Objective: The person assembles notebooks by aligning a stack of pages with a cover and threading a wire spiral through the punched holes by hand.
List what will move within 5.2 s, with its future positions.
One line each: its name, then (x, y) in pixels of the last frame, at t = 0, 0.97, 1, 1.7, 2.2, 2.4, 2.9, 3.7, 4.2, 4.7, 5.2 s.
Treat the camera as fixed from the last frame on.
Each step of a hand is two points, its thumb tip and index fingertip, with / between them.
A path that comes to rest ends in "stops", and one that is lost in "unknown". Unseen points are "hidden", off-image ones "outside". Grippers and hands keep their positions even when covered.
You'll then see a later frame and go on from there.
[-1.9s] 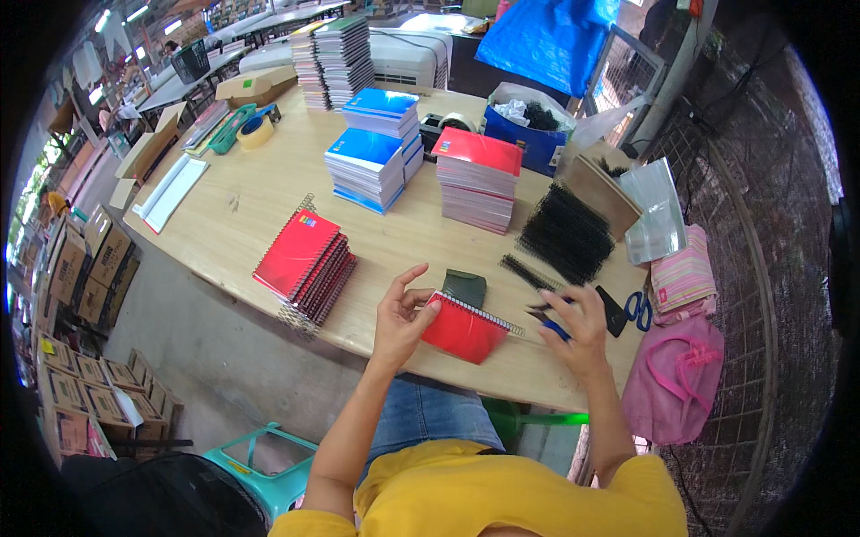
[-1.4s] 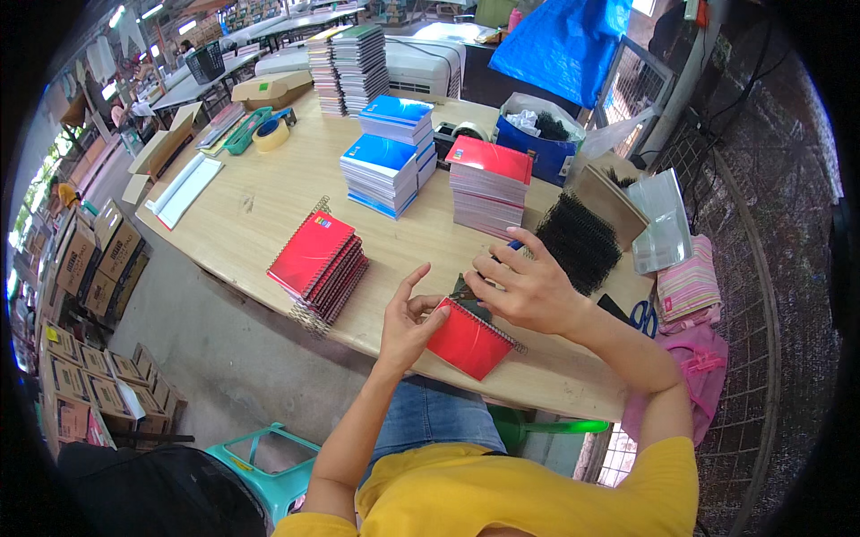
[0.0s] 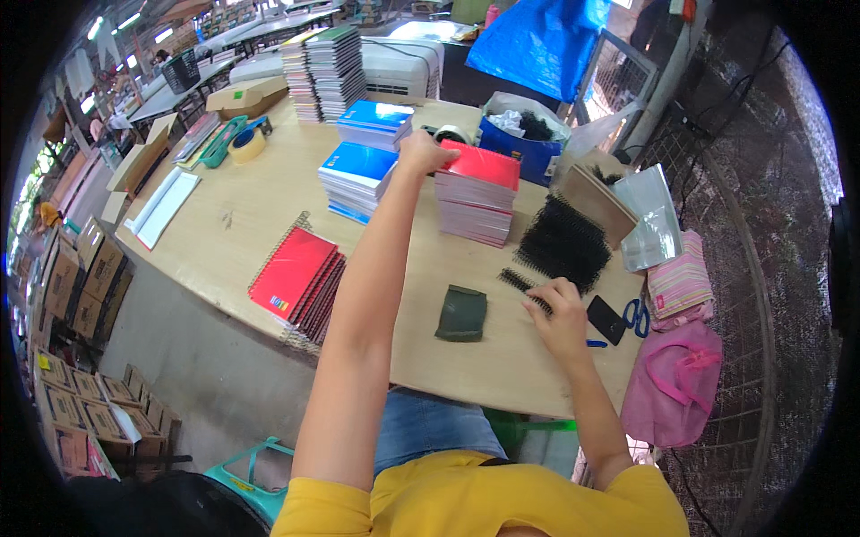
dark green rubber pad: (461, 314) (461, 314) (461, 314) (461, 314) (461, 314) (471, 315) (503, 341) (484, 336) (485, 321) (466, 317) (466, 317)
blue-handled pliers: (591, 344) (591, 344) (591, 344) (591, 344) (591, 344) (591, 344) (591, 344) (591, 344) (591, 344) (575, 359) (506, 324)
red notebook: (478, 164) (475, 343) (475, 342) (471, 343) (470, 345) (466, 346) (466, 348) (470, 354) (477, 358) (470, 353) (475, 366)
black wire spiral: (535, 295) (540, 329) (540, 330) (531, 333) (516, 342) (530, 342) (526, 355) (497, 365) (492, 352) (484, 337) (493, 351)
left hand: (461, 152)/(433, 150) (455, 340)/(453, 333) (455, 340)/(453, 334) (451, 341)/(450, 334) (449, 339)/(451, 332) (460, 349)/(444, 334) (472, 348)/(442, 327) (445, 337)/(440, 323) (448, 336)/(437, 314) (443, 333)/(424, 293) (459, 338)/(432, 285)
right hand: (529, 305)/(535, 295) (531, 333)/(525, 321) (530, 333)/(524, 322) (517, 343)/(513, 331) (504, 348)/(498, 326) (477, 325)/(465, 295) (507, 345)/(496, 340) (488, 339)/(483, 331) (484, 316)/(474, 320) (574, 371)/(593, 347) (498, 340)/(485, 312)

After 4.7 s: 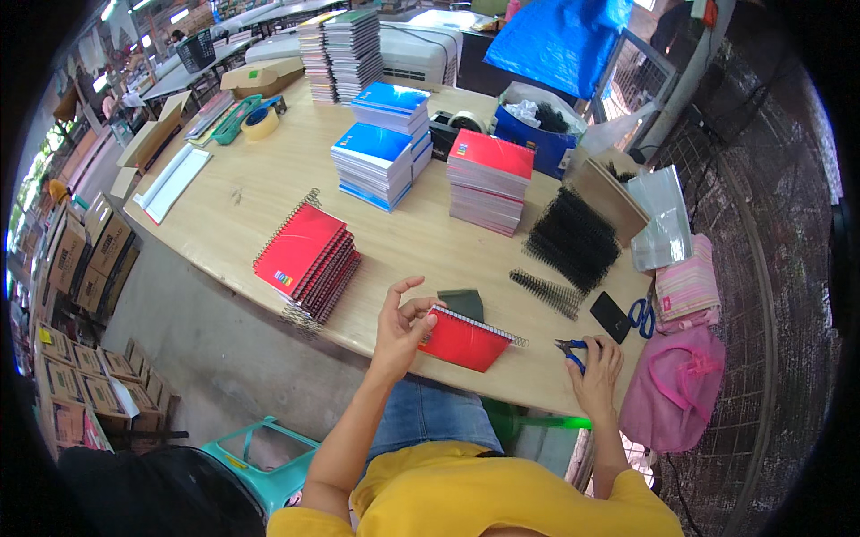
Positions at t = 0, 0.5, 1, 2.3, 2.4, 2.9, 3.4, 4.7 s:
dark green rubber pad: (461, 303) (461, 303) (461, 303) (460, 319) (468, 291) (447, 269) stops
blue-handled pliers: (572, 350) (502, 312) (494, 323) (594, 336) stops
red notebook: (465, 341) (470, 354) (468, 354) (299, 245) stops
red notebook: (492, 153) (492, 153) (492, 153) (477, 150) (497, 153) (472, 139) (458, 314) (462, 318)
black wire spiral: (480, 325) (488, 339) (484, 336) (317, 259) stops
black wire spiral: hidden hidden hidden (547, 288) (547, 288) (543, 285) (544, 295) (516, 316)
left hand: (438, 320)/(420, 278) (454, 325)/(427, 270) (450, 323)/(430, 282) (455, 141)/(430, 134) (473, 143)/(454, 139) (450, 125)/(435, 118) (416, 320)/(437, 291) (435, 311)/(440, 305)
right hand: (571, 364)/(591, 339) (494, 329)/(481, 299) (495, 334)/(496, 312) (486, 340)/(483, 309) (472, 321)/(474, 289) (529, 294)/(535, 277) (526, 303)/(521, 289) (494, 320)/(498, 303)

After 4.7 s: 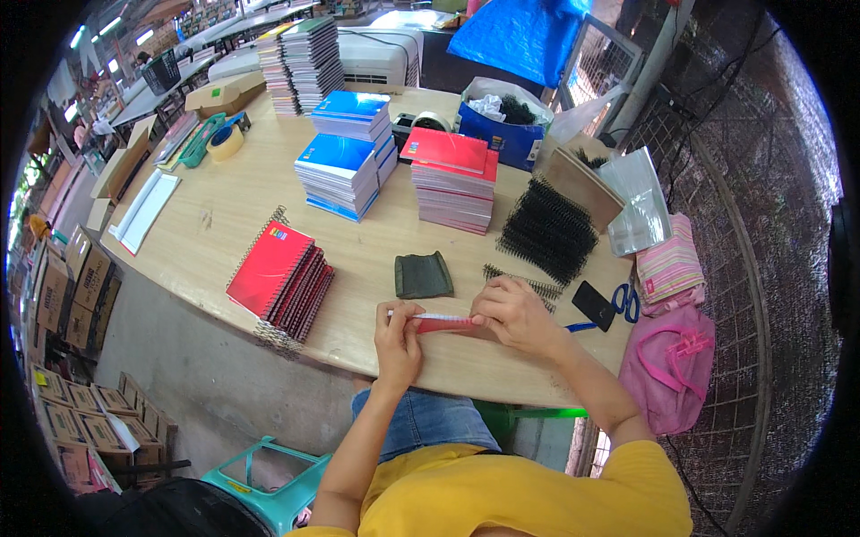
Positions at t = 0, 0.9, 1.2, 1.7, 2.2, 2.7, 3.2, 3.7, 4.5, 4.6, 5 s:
dark green rubber pad: (423, 275) (423, 275) (424, 279) (480, 326) (482, 322) (460, 328) (447, 312) (438, 319) stops
blue-handled pliers: (578, 328) (578, 328) (578, 328) (578, 328) (578, 328) (578, 328) (578, 328) (578, 328) (466, 289) (460, 291) (456, 328)
red notebook: (442, 324) (437, 325) (436, 332) (435, 336) (451, 341) (448, 343) (452, 346) (449, 341) (447, 360) stops
black wire spiral: (494, 321) (486, 319) (503, 339) (506, 345) (485, 347) (468, 352) (465, 340) (460, 333) (462, 345) (460, 345) (453, 340)
left hand: (415, 319)/(419, 312) (447, 328)/(412, 314) (453, 336)/(415, 318) (451, 339)/(414, 317) (456, 339)/(426, 316) (415, 324)/(413, 316) (418, 326)/(406, 301) (412, 328)/(394, 297) (420, 334)/(386, 280) stops
right hand: (475, 322)/(477, 305) (475, 326)/(462, 298) (450, 280)/(398, 266) (488, 337)/(470, 323) (480, 324)/(475, 325) (473, 329)/(465, 311) (454, 313)/(448, 308) (478, 322)/(476, 288) (463, 320)/(446, 298) (459, 317)/(442, 300) (458, 340)/(458, 316)

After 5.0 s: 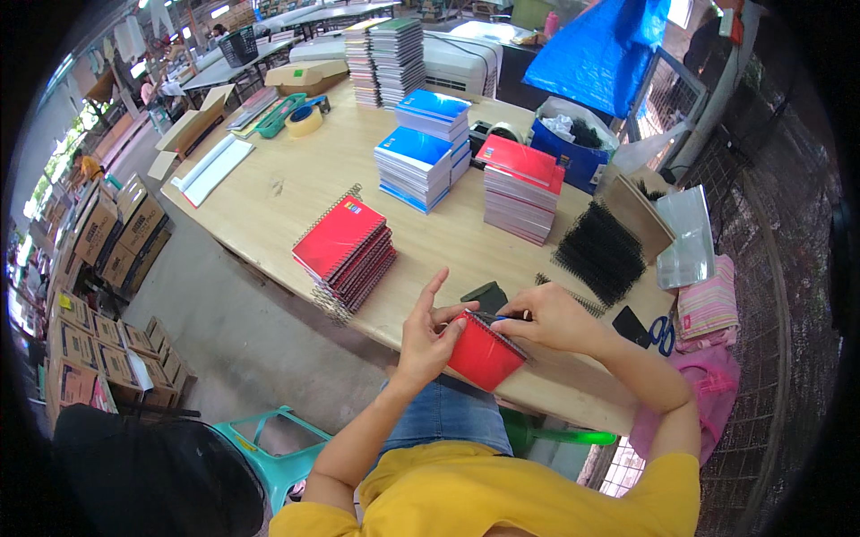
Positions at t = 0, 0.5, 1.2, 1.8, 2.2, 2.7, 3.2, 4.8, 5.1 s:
dark green rubber pad: (485, 298) (485, 298) (472, 277) (471, 269) (471, 269) (471, 269) (471, 269) (461, 277) (452, 278)
blue-handled pliers: (503, 318) (601, 336) (623, 352) stops
red notebook: (484, 353) (326, 235) (336, 235) stops
red notebook: (517, 160) (517, 160) (517, 160) (489, 315) (486, 323) (487, 324) (487, 323) (484, 335) (483, 337)
black wire spiral: (496, 334) (310, 212) (321, 216) stops
black wire spiral: hidden hidden (568, 297) (565, 285) (557, 318) (547, 325) (543, 322) (547, 356) (547, 360)
left hand: (464, 322)/(442, 269) (287, 246)/(286, 221) (492, 140)/(469, 127) (443, 320)/(469, 286) (471, 317)/(465, 309) (471, 316)/(466, 310) (471, 314)/(466, 309) (495, 341)/(470, 318) (494, 342)/(471, 319)
right hand: (501, 334)/(505, 312) (591, 347)/(603, 330) (470, 322)/(470, 282) (562, 292)/(567, 281) (543, 319)/(537, 309) (534, 333)/(534, 320) (532, 333)/(528, 316) (493, 295)/(470, 284) (487, 293)/(460, 280)

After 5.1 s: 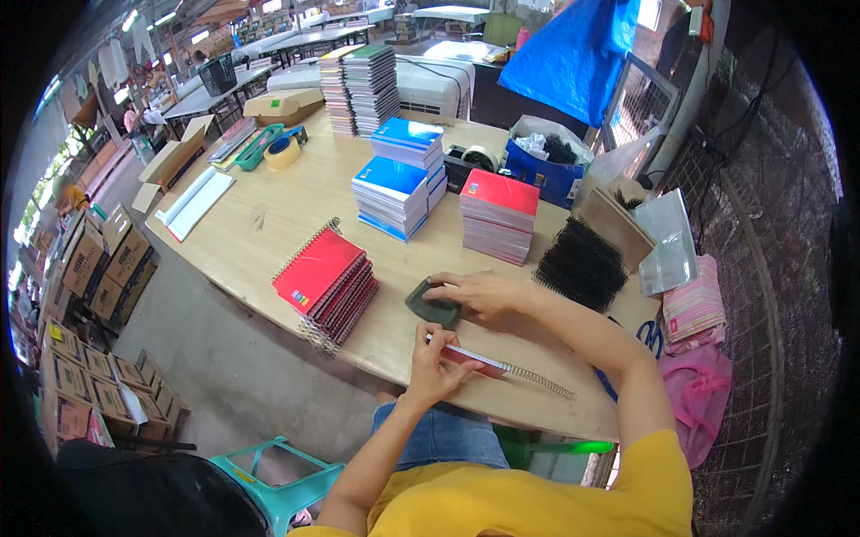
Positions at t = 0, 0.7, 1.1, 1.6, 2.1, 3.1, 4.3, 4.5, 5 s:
dark green rubber pad: (434, 305) (531, 322) (526, 353) (509, 345) (499, 347) (490, 331) (463, 336) stops
blue-handled pliers: (605, 381) (605, 381) (605, 381) (605, 381) (605, 381) (605, 381) (503, 338) (495, 310) (485, 339)
red notebook: (469, 360) (473, 361) (475, 364) (485, 368) (475, 370) (491, 369) (479, 376) stops
black wire spiral: (533, 379) (536, 373) (537, 377) (522, 375) (486, 350) (502, 367) (493, 358) stops
left hand: (480, 365)/(455, 344) (480, 364)/(455, 343) (482, 366)/(456, 344) (494, 371)/(462, 346) (455, 349)/(452, 335) (463, 347)/(458, 326) (459, 351)/(436, 311) (458, 351)/(434, 310) (446, 349)/(440, 326)
right hand: (470, 316)/(443, 305) (541, 330)/(518, 326) (549, 354)/(515, 354) (518, 346)/(506, 341) (513, 357)/(502, 335) (497, 340)/(499, 338) (517, 351)/(511, 319) (498, 337)/(477, 318) (496, 351)/(494, 331)

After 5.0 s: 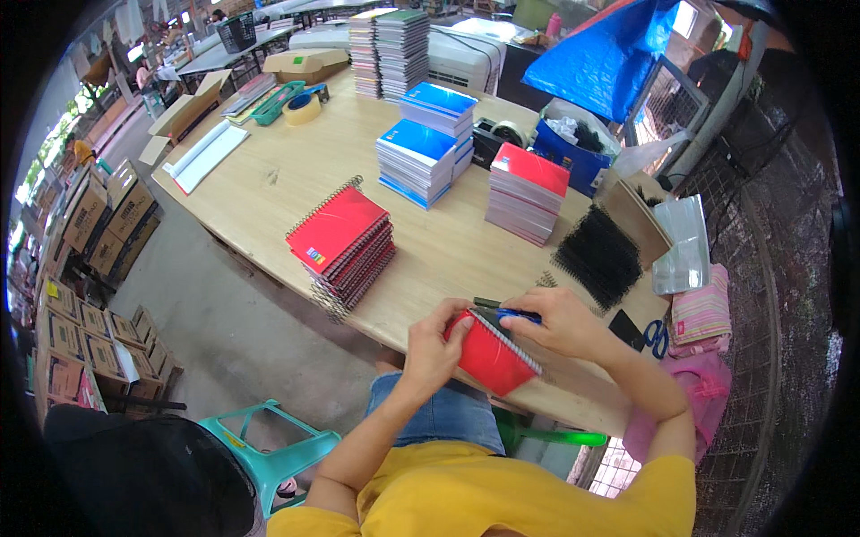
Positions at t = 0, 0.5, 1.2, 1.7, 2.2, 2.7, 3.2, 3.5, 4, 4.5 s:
dark green rubber pad: (489, 309) (489, 309) (489, 309) (489, 309) (489, 309) (489, 309) (489, 309) (489, 309) (472, 279) (544, 323)
blue-handled pliers: (515, 315) (613, 344) (626, 349) stops
red notebook: (493, 354) (336, 244) (335, 230) stops
red notebook: (531, 169) (531, 169) (521, 167) (496, 272) (489, 329) (494, 324) (495, 322) (495, 323) (487, 330) (480, 335)
black wire spiral: (507, 342) (440, 302) (352, 245) stops
black wire spiral: hidden hidden (565, 300) (563, 296) (558, 320) (553, 319) (549, 315) (545, 321) (537, 324) (530, 349)
left hand: (463, 323)/(460, 299) (378, 216)/(382, 211) (502, 159)/(481, 147) (453, 261)/(452, 210) (467, 321)/(470, 312) (472, 315)/(474, 310) (472, 314)/(471, 311) (469, 315)/(470, 311) (481, 335)/(465, 314) (490, 336)/(465, 312)
right hand: (515, 331)/(514, 310) (609, 356)/(620, 335) (546, 376)/(555, 347) (557, 300)/(563, 288) (547, 323)/(542, 312) (542, 325)/(539, 314) (536, 323)/(536, 311) (527, 327)/(528, 312) (473, 304)/(462, 263) (537, 340)/(518, 319)

